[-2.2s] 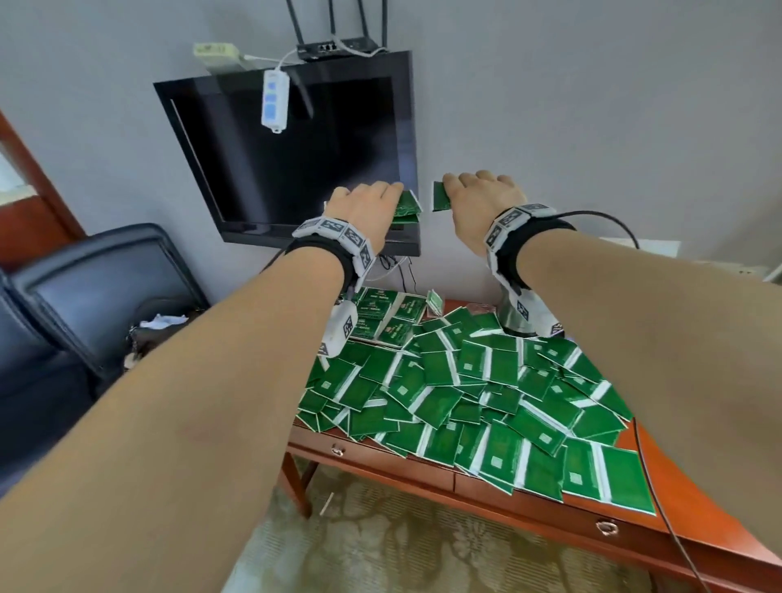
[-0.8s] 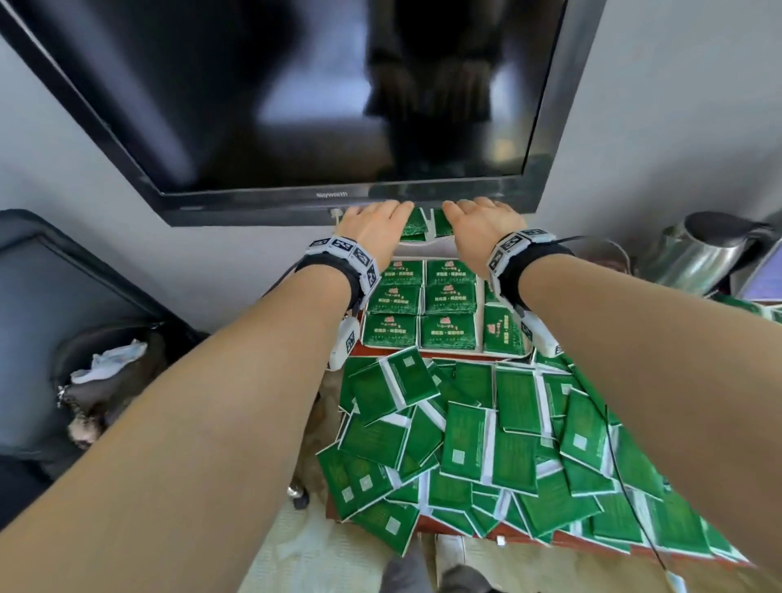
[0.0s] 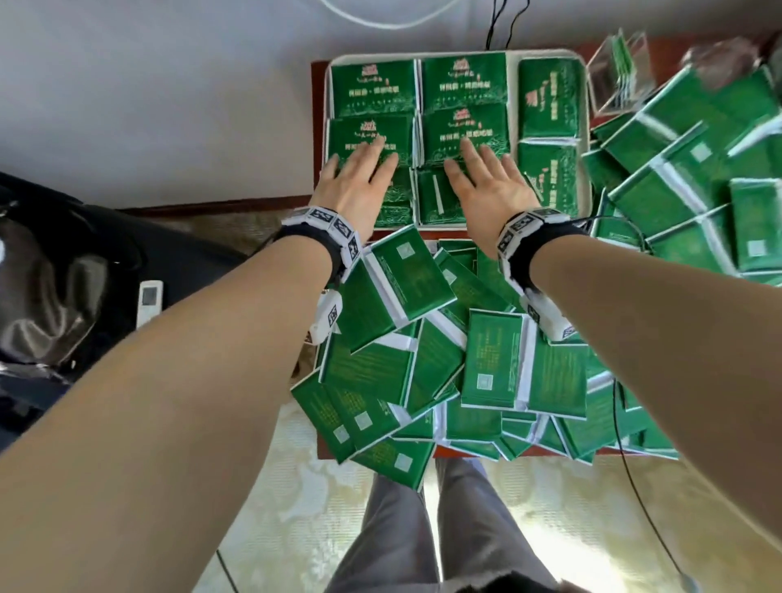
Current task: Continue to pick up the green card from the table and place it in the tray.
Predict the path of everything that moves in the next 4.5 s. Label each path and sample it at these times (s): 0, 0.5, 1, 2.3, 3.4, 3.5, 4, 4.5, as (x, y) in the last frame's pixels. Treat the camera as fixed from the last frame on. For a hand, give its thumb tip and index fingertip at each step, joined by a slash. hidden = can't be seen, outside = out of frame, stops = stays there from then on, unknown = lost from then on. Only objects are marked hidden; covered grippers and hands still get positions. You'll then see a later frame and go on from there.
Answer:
green card: (445, 196) (442, 196) (467, 192) stops
left hand: (352, 207)/(390, 150) (377, 217)/(401, 156) (432, 195)/(446, 103) outside outside outside outside outside
right hand: (492, 202)/(453, 153) (465, 203)/(433, 152) (501, 187)/(496, 108) outside outside outside outside outside

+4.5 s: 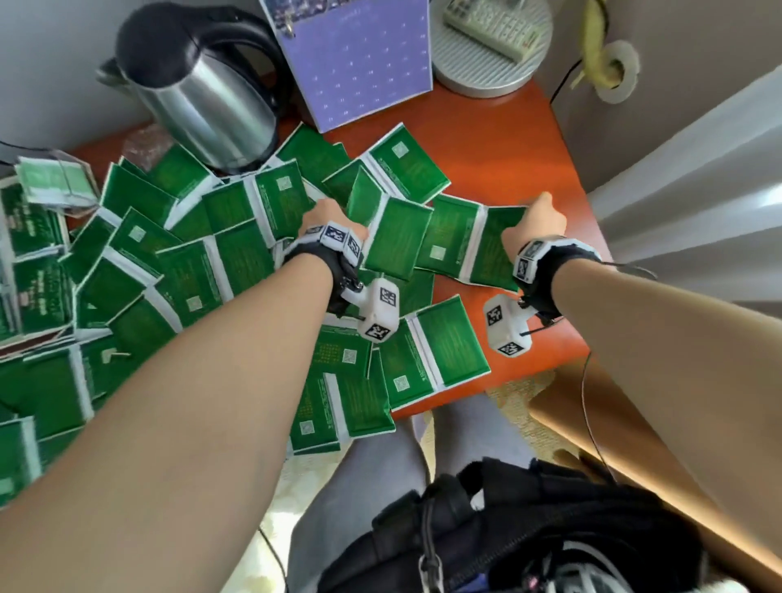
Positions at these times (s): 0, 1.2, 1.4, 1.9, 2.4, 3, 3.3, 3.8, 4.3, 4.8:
green card: (379, 230) (460, 245) (469, 241) (493, 222) (89, 106) outside outside outside (6, 285) (35, 278)
green card: (474, 242) (521, 249) (523, 255) (541, 217) (205, 47) outside outside outside (8, 227) (30, 228)
left hand: (360, 232)/(341, 232) (460, 282)/(441, 227) (459, 265)/(454, 214) (451, 235)/(486, 179) (28, 212)/outside outside outside outside (21, 307)/outside (57, 293)/outside
right hand: (521, 234)/(536, 213) (491, 282)/(503, 228) (493, 268)/(510, 217) (552, 228)/(532, 180) (304, 65)/outside outside outside outside (17, 202)/outside (37, 209)/outside

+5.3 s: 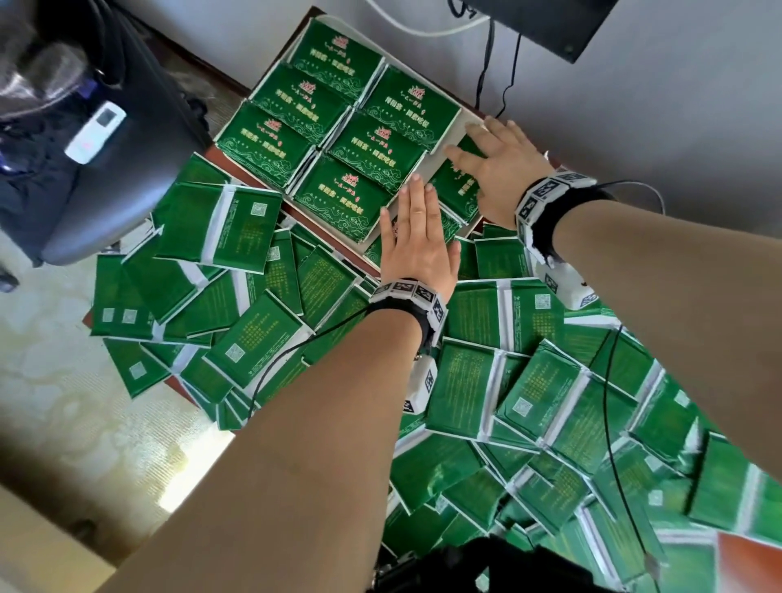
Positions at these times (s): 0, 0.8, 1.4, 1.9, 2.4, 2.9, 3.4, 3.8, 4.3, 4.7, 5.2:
green card: (433, 230) (411, 240) stops
green card: outside outside outside outside (766, 510) (740, 475) (742, 482) (734, 472) (714, 498) (723, 504) (710, 504)
green card: (698, 574) (698, 574) (698, 574) (698, 574) (698, 574) (708, 562) (677, 587) (707, 591) outside outside outside
left hand: (456, 241)/(424, 192) (774, 480)/outside outside outside (720, 514)/(729, 475) (718, 489)/(663, 427) (727, 494)/(672, 452) (718, 487)/(670, 430) (718, 487)/(698, 472) (703, 547)/(722, 495) (684, 528)/(744, 493)
right hand: (486, 191)/(448, 141) outside outside outside (712, 581)/(743, 580) (735, 585)/(725, 563) (707, 563)/(711, 557) (709, 568)/(721, 564) outside outside outside

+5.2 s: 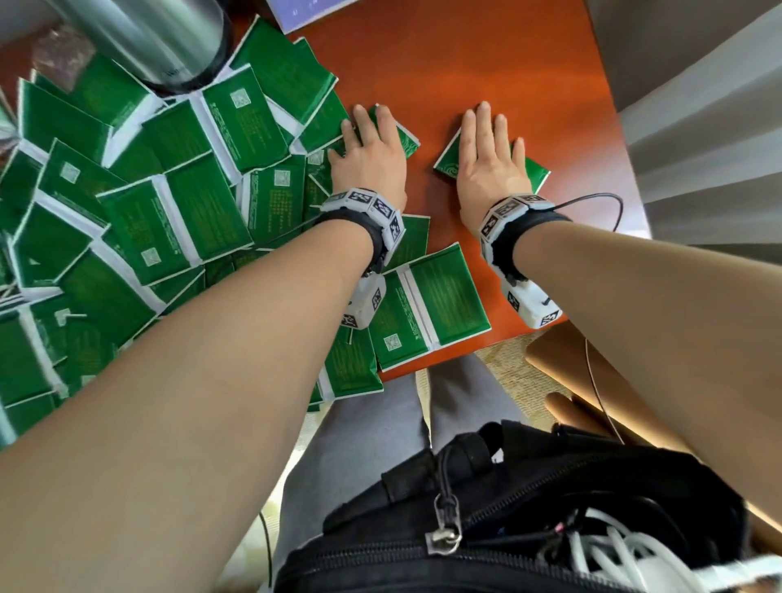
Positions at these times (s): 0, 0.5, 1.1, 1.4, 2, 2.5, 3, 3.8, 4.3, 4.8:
green card: (381, 147) (390, 96) outside hidden hidden hidden hidden outside outside outside
green card: (486, 164) (481, 112) outside hidden hidden hidden hidden outside outside outside
left hand: (384, 186)/(373, 110) (362, 111)/(398, 39) unknown
right hand: (484, 171)/(477, 116) (517, 141)/(479, 54) unknown

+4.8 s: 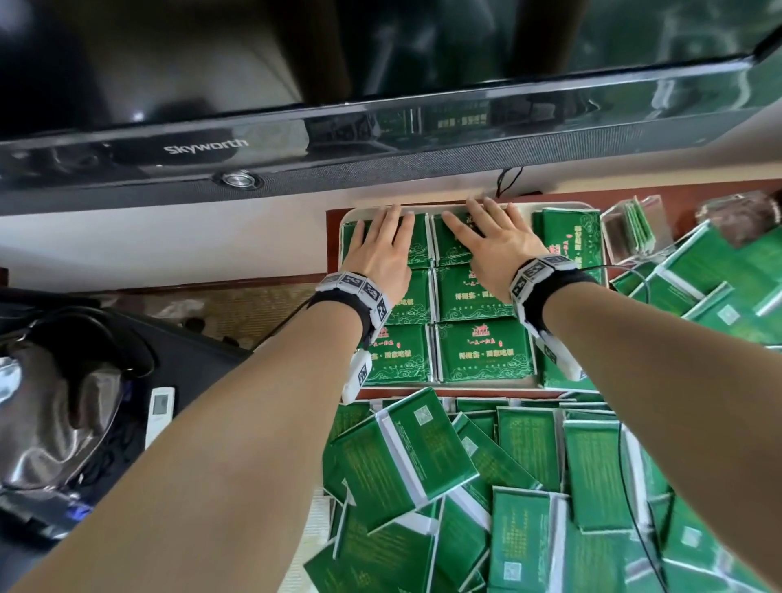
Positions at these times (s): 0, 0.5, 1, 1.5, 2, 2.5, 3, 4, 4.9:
left hand: (398, 263)/(405, 209) (423, 269)/(405, 210) (457, 293)/(430, 206) outside outside outside outside outside outside
right hand: (476, 257)/(447, 207) (462, 265)/(448, 206) (490, 270)/(494, 190) outside outside outside outside outside outside

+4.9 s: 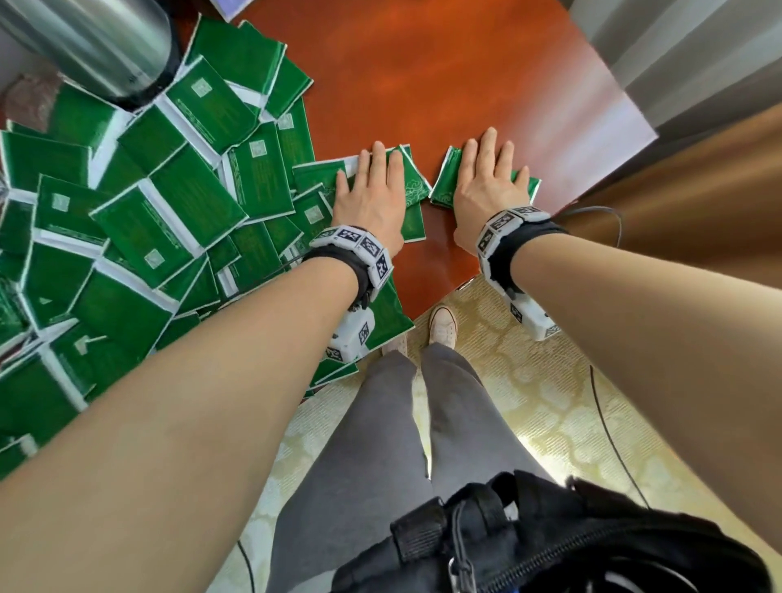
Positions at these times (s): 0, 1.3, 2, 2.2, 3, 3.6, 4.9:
green card: (393, 181) hidden hidden hidden outside outside outside
green card: (470, 181) hidden hidden hidden outside outside outside

